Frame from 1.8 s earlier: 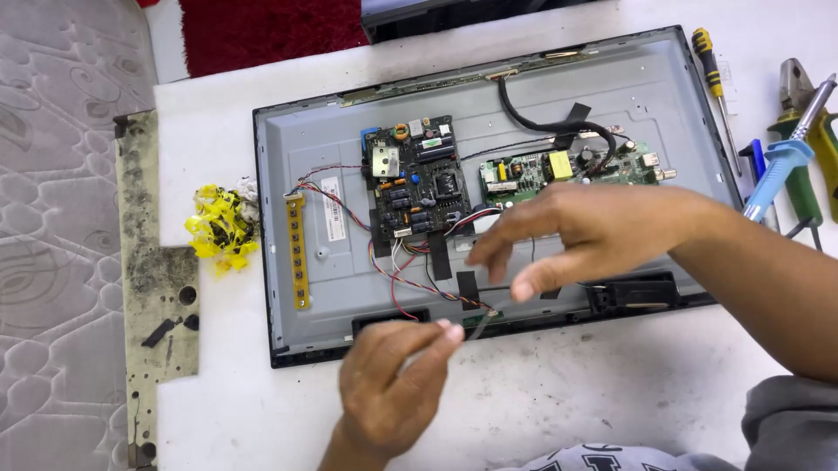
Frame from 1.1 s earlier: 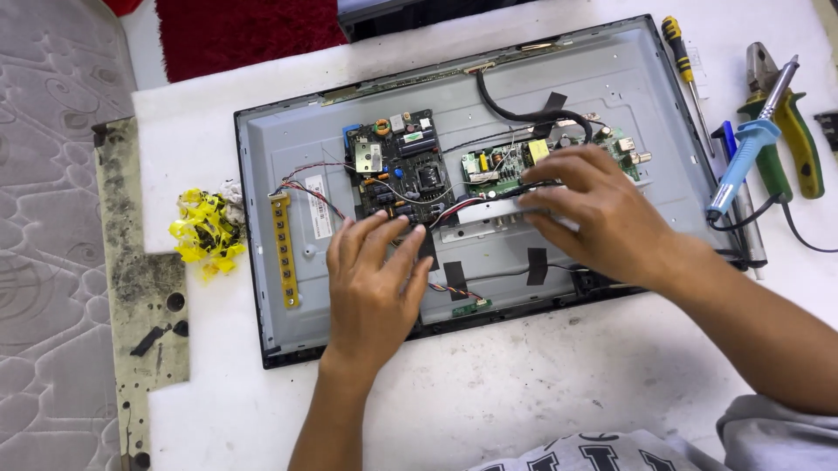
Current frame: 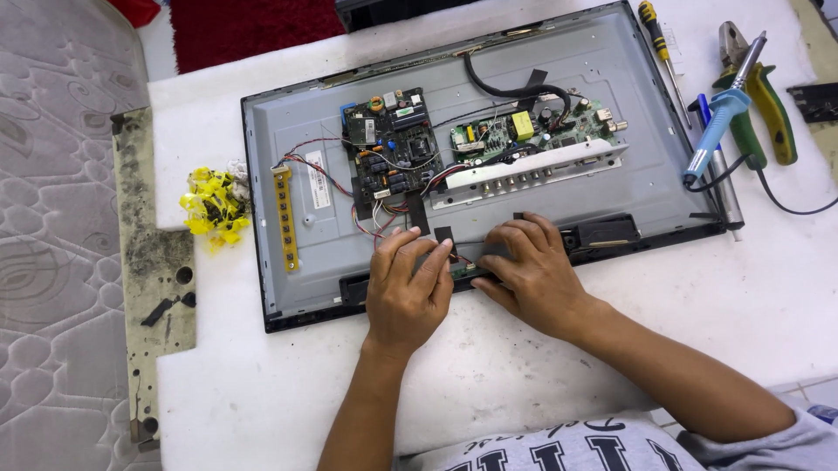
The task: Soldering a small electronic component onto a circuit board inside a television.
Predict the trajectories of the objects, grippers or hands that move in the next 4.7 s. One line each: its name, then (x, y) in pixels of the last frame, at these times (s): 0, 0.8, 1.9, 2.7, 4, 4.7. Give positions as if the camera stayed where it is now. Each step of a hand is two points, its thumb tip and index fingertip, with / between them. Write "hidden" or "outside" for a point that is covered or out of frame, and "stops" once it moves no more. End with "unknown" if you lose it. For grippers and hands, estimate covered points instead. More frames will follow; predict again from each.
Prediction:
small green circuit board: (465, 272) hidden (445, 258) (435, 254) (429, 246) (452, 200)
twisted cable with small connector: (457, 256) hidden (422, 227) (433, 222) (427, 223) (435, 182)
left hand: (448, 257)/(452, 242) (433, 268)/(442, 255) (456, 265)/(438, 243) (448, 257)/(443, 251) (439, 252)/(436, 244) (463, 203)/(460, 195)
right hand: (475, 277)/(483, 263) (449, 269)/(458, 261) (444, 245)/(443, 231) (456, 246)/(459, 249) (448, 243)/(455, 246) (468, 194)/(465, 204)

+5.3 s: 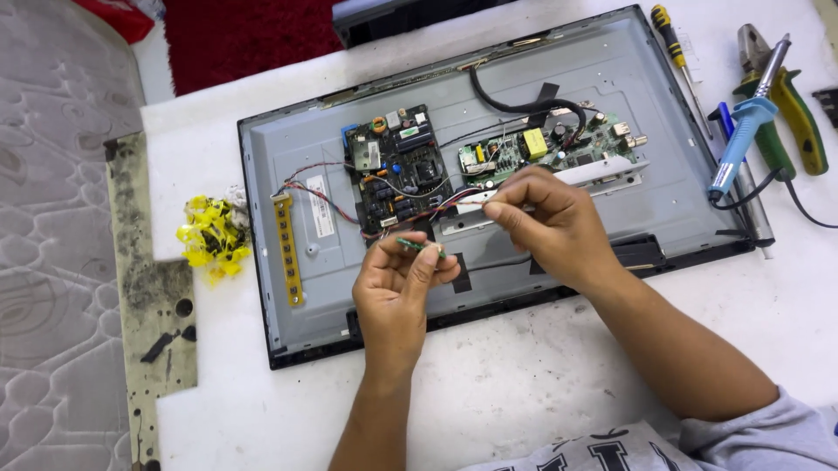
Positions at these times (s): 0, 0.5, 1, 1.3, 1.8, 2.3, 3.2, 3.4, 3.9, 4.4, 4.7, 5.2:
small green circuit board: (420, 247) (443, 250) (496, 212) (496, 228) (494, 225) (498, 230) (500, 234) (499, 234) (494, 223) (493, 235) stops
blue soldering iron: (750, 118) (750, 118) (750, 118) (750, 118) (750, 118) (750, 118) (750, 118) (750, 118) (752, 117) (705, 131) (639, 151) (639, 180)
yellow and black screwdriver: (678, 59) (678, 59) (678, 59) (678, 59) (676, 44) (682, 37) (695, 23) (672, 46) (680, 59) stops
twisted cable with small connector: (456, 201) hidden hidden hidden hidden (496, 236) stops
left hand: (429, 249)/(424, 239) (453, 248)/(448, 246) (492, 217)/(494, 203) (493, 235)/(486, 224) (478, 228)/(489, 211) (481, 228)/(489, 215) (484, 237)/(485, 228) (480, 243)/(486, 227) (481, 236)/(483, 221) (477, 246)/(481, 230) (481, 251)/(482, 235) (481, 250)/(480, 244)
right hand: (492, 208)/(491, 208) (473, 242)/(466, 224) (562, 183)/(552, 173) (684, 62)/(678, 61) (686, 65)/(708, 60) (696, 18)/(704, 28) (673, 45)/(686, 33) (670, 61)/(689, 48) (766, 143)/(731, 112) unknown

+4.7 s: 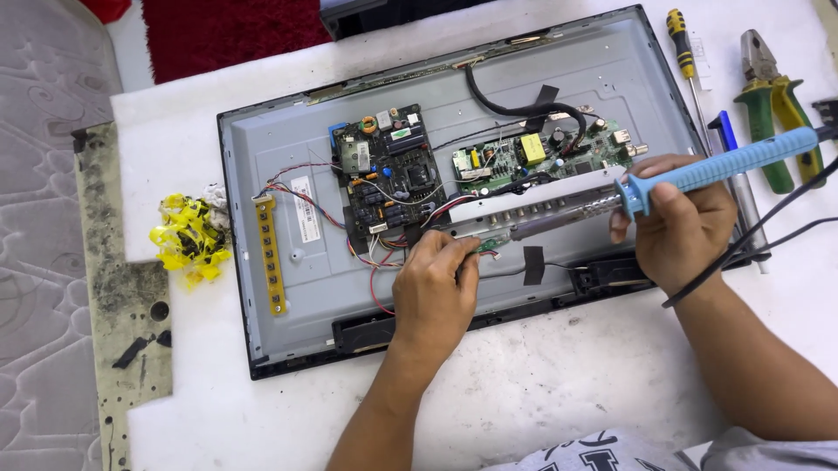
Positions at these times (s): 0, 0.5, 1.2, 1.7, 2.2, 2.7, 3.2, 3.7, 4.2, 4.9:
blue soldering iron: (661, 184) (652, 209) (656, 209) (649, 210) (644, 205) (638, 206) (639, 211) (646, 211) (645, 211) (641, 204)
left hand: (474, 259)/(476, 243) (475, 258)/(474, 252) (478, 255)/(484, 245) (476, 253)/(479, 242) (479, 254)/(479, 236) (476, 248)/(469, 236) (473, 251)/(476, 243) (475, 251)/(483, 248) (473, 249)/(475, 225) (347, 231)/(344, 236)
right hand: (663, 183)/(648, 178) (644, 221)/(639, 208) (648, 226)/(640, 209) (639, 228)/(633, 210) (631, 222)/(627, 206) (628, 224)/(622, 208) (630, 225)/(622, 212) (634, 227)/(624, 215) (633, 229)/(625, 213) (635, 224)/(629, 207)

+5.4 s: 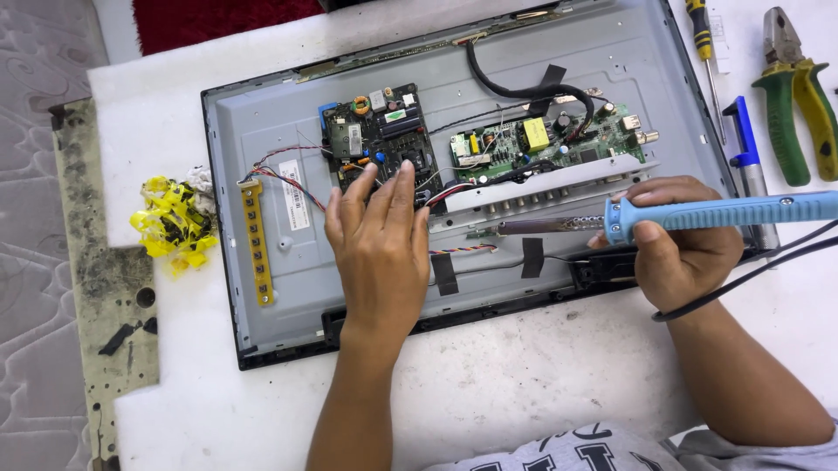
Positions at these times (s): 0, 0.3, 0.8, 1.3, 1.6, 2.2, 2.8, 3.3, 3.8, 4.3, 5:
small green circuit board: (484, 233) (484, 233) (484, 233) (484, 233) (484, 233) (499, 239) (503, 243) (499, 244) (499, 244) (506, 248) (507, 236)
blue soldering iron: (653, 220) (654, 221) (655, 224) (654, 211) (651, 214) (655, 235) (669, 245) (667, 242) (665, 241) (671, 245) (674, 243)
twisted cable with small connector: (457, 250) (457, 250) (457, 250) (457, 250) (457, 250) (457, 250) (468, 273) (474, 288) (482, 278) hidden hidden
thin silver solder wire: (360, 165) (394, 240) (446, 231) (457, 227) (464, 230) (479, 247) (483, 251) (472, 250) (482, 249) (490, 255) (491, 245)
left hand: (425, 209)/(409, 172) (390, 247)/(389, 249) (454, 244)/(433, 223) (461, 242)/(469, 233) (462, 238)/(466, 236) (476, 246)/(475, 244) (479, 251)/(477, 253) (464, 253)/(462, 256) (477, 251)/(475, 250) (483, 258)/(482, 257) (481, 246)/(489, 255)
right hand: (639, 225)/(632, 206) (638, 227)/(632, 206) (641, 231)/(637, 210) (638, 214)/(634, 196) (633, 221)/(630, 200) (638, 239)/(639, 215) (657, 246)/(656, 227) (658, 245)/(655, 224) (654, 242)/(651, 224) (660, 244)/(659, 227) (666, 241)/(663, 226)

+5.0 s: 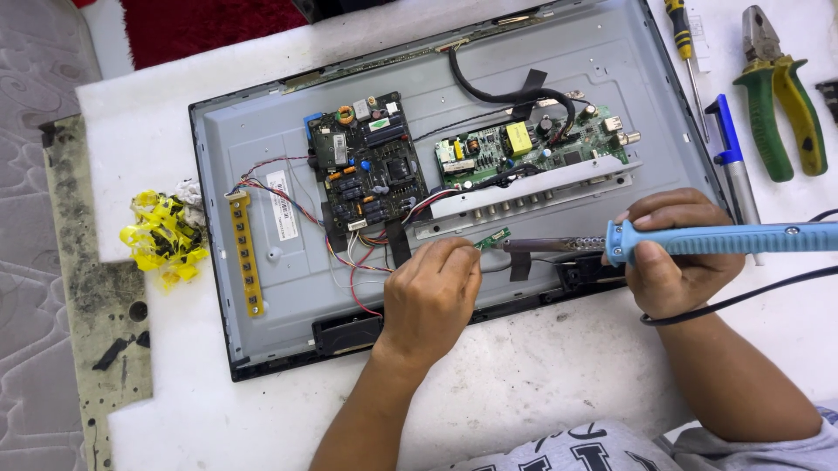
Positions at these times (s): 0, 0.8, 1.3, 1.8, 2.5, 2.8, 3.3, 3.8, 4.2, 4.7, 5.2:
small green circuit board: (492, 239) (492, 238) (489, 238) (486, 238) (485, 233) (481, 226) stops
left hand: (467, 251)/(475, 259) (473, 249)/(474, 246) (472, 252)/(474, 249) (467, 256)/(468, 253) (466, 247)/(465, 247) (462, 241)/(465, 240) (464, 241)/(466, 246) (474, 245)/(474, 244) (465, 246)/(472, 249) (478, 254)/(477, 249) (473, 251)/(476, 237)

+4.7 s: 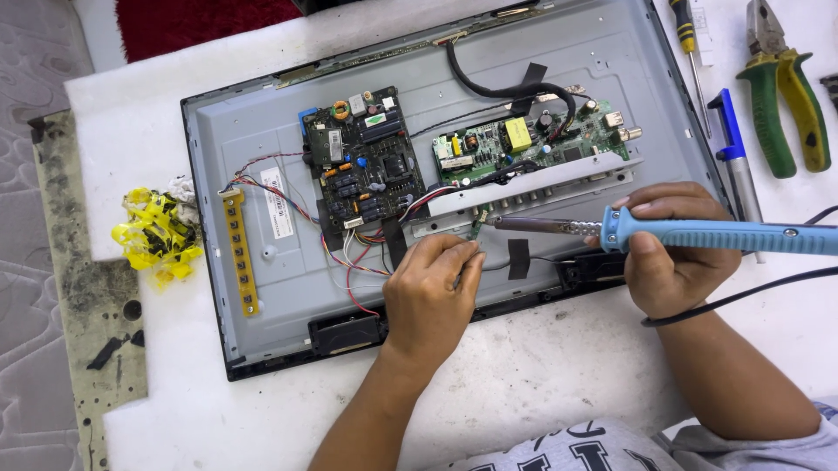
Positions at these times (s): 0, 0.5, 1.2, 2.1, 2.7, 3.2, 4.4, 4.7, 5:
left hand: (476, 251)/(476, 247) (472, 249)/(475, 235) (471, 246)/(471, 232) (464, 244)/(466, 242) (466, 243)/(468, 241) (467, 242)/(469, 243) (462, 242)/(465, 241) (460, 243)/(462, 241) (461, 249)/(463, 249)

